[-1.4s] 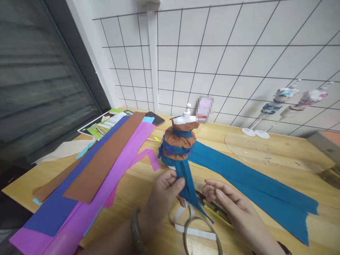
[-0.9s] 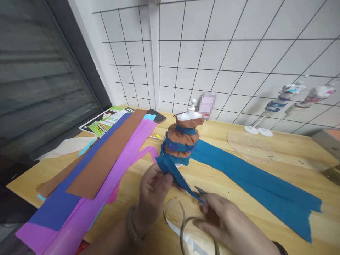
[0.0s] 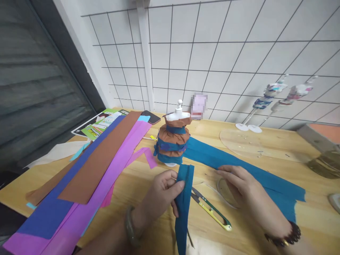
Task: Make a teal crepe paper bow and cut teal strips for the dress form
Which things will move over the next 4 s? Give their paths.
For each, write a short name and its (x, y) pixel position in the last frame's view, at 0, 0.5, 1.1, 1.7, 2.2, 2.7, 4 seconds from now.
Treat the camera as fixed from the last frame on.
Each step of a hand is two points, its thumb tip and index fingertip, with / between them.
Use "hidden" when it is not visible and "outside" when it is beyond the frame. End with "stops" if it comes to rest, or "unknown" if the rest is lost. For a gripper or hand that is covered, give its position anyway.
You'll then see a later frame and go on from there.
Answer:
short teal crepe paper strip: (183, 205) (185, 221) (181, 220) (182, 219) (186, 223) (189, 228) (190, 229)
left hand: (187, 183)/(184, 188) (195, 197)/(193, 201) (190, 192)/(193, 192) (193, 192)/(193, 189) (192, 189)/(188, 199) (190, 190)/(192, 192) (191, 197)/(193, 193)
right hand: (225, 182)/(214, 176) (198, 189)/(200, 171) (201, 185)/(201, 171) (198, 188)/(199, 172) (198, 193)/(195, 189) (201, 196)/(195, 192) (204, 198)/(198, 198)

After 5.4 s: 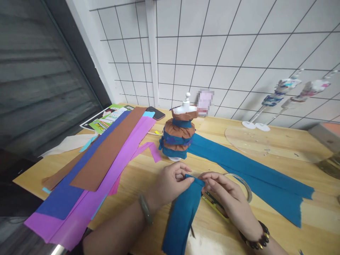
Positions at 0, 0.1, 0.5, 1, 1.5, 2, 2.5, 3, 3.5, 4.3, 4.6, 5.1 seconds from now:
short teal crepe paper strip: (183, 216) (183, 216) (186, 218) (186, 218) (188, 219) (189, 220) (191, 217) (188, 216) (188, 215) (188, 217) (187, 217) (190, 216)
left hand: (194, 179)/(190, 173) (194, 180)/(192, 174) (196, 180)/(195, 178) (195, 180)/(194, 176) (195, 180)/(196, 178) (196, 183)/(194, 185) (194, 180)/(193, 179) (192, 180)/(195, 182) (194, 183)/(196, 177) (193, 183)/(194, 182) (193, 182)/(194, 182) (194, 183)/(193, 178)
right hand: (208, 181)/(203, 180) (203, 184)/(201, 178) (201, 185)/(200, 178) (201, 186)/(199, 179) (199, 187)/(198, 180) (200, 186)/(199, 178) (203, 185)/(201, 179) (202, 187)/(197, 181) (202, 187)/(198, 181) (202, 187)/(196, 183) stops

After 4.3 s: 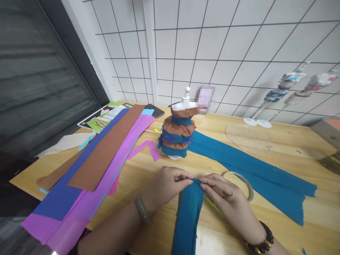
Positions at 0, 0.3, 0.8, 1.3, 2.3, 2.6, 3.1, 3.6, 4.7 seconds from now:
left hand: (193, 182)/(194, 181) (193, 181)/(194, 181) (194, 182)/(193, 177) (194, 183)/(192, 179) (194, 181)/(195, 180) (193, 180)/(194, 179) (192, 181)/(195, 180) (195, 182)/(193, 180) (197, 185)/(198, 188)
right hand: (203, 186)/(196, 182) (203, 186)/(197, 184) (202, 186)/(198, 184) (202, 187)/(197, 181) (205, 185)/(201, 183) (206, 184)/(202, 184) (207, 184)/(202, 184) (203, 189)/(201, 188) (204, 190)/(202, 184)

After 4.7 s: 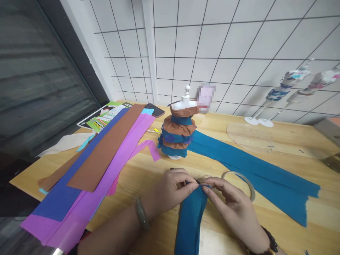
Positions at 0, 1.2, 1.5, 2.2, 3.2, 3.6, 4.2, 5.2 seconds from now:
short teal crepe paper strip: (190, 220) (188, 217) (189, 217) (194, 219) (201, 221) (200, 221) (200, 219) (198, 217)
left hand: (197, 186)/(199, 189) (195, 184)/(196, 178) (194, 184)/(197, 180) (194, 183)/(196, 184) (197, 187)/(200, 182) (196, 186)/(197, 185) (195, 185)/(197, 183) (193, 181)/(196, 180)
right hand: (205, 191)/(203, 185) (204, 189)/(196, 182) (203, 188)/(198, 185) (203, 188)/(200, 188) (203, 188)/(200, 189) (203, 187)/(201, 189) (204, 186)/(202, 185) (209, 185)/(205, 184)

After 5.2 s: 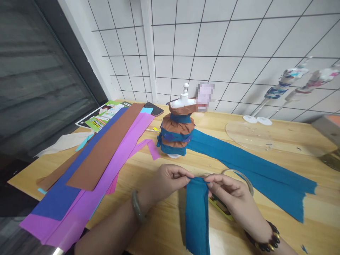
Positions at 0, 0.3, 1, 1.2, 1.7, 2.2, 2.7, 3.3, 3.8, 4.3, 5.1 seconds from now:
short teal crepe paper strip: (197, 215) (196, 215) (189, 215) (187, 218) (188, 216) (194, 214) (194, 212) (192, 211) (193, 212) (190, 213) (195, 213)
left hand: (192, 179)/(195, 178) (190, 179)/(194, 179) (194, 183)/(195, 174) (195, 185)/(198, 173) (193, 185)/(199, 172) (194, 185)/(195, 170) (190, 179)/(197, 180) (191, 181)/(197, 177) (192, 182)/(195, 181) (194, 183)/(196, 183) (196, 185)/(196, 183)
right hand: (208, 183)/(204, 182) (208, 183)/(203, 183) (205, 189)/(201, 191) (203, 196)/(198, 195) (204, 189)/(205, 191) (206, 186)/(204, 187) (203, 187)/(200, 180) (201, 185)/(199, 181) (201, 185)/(199, 182) (200, 187)/(198, 186) (201, 187)/(197, 180)

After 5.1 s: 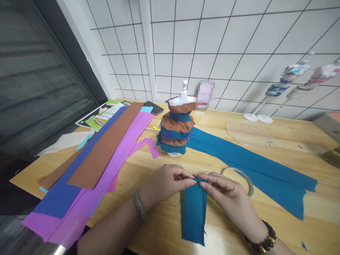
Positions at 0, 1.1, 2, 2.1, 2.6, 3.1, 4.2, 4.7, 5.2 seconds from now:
short teal crepe paper strip: (194, 211) (195, 204) (190, 205) (189, 205) (191, 208) (190, 207) (191, 203) stops
left hand: (196, 183)/(196, 181) (191, 177)/(194, 178) (194, 180)/(190, 178) (193, 180)/(191, 176) (196, 187)/(199, 174) (194, 182)/(198, 175) (194, 182)/(196, 178) (192, 180)/(195, 178) (195, 182)/(196, 179)
right hand: (201, 185)/(197, 179) (207, 182)/(202, 180) (207, 187)/(200, 184) (206, 187)/(200, 188) (203, 188)/(201, 183) (204, 187)/(200, 183) (201, 185)/(196, 179) (200, 184)/(196, 181) (201, 184)/(199, 186)

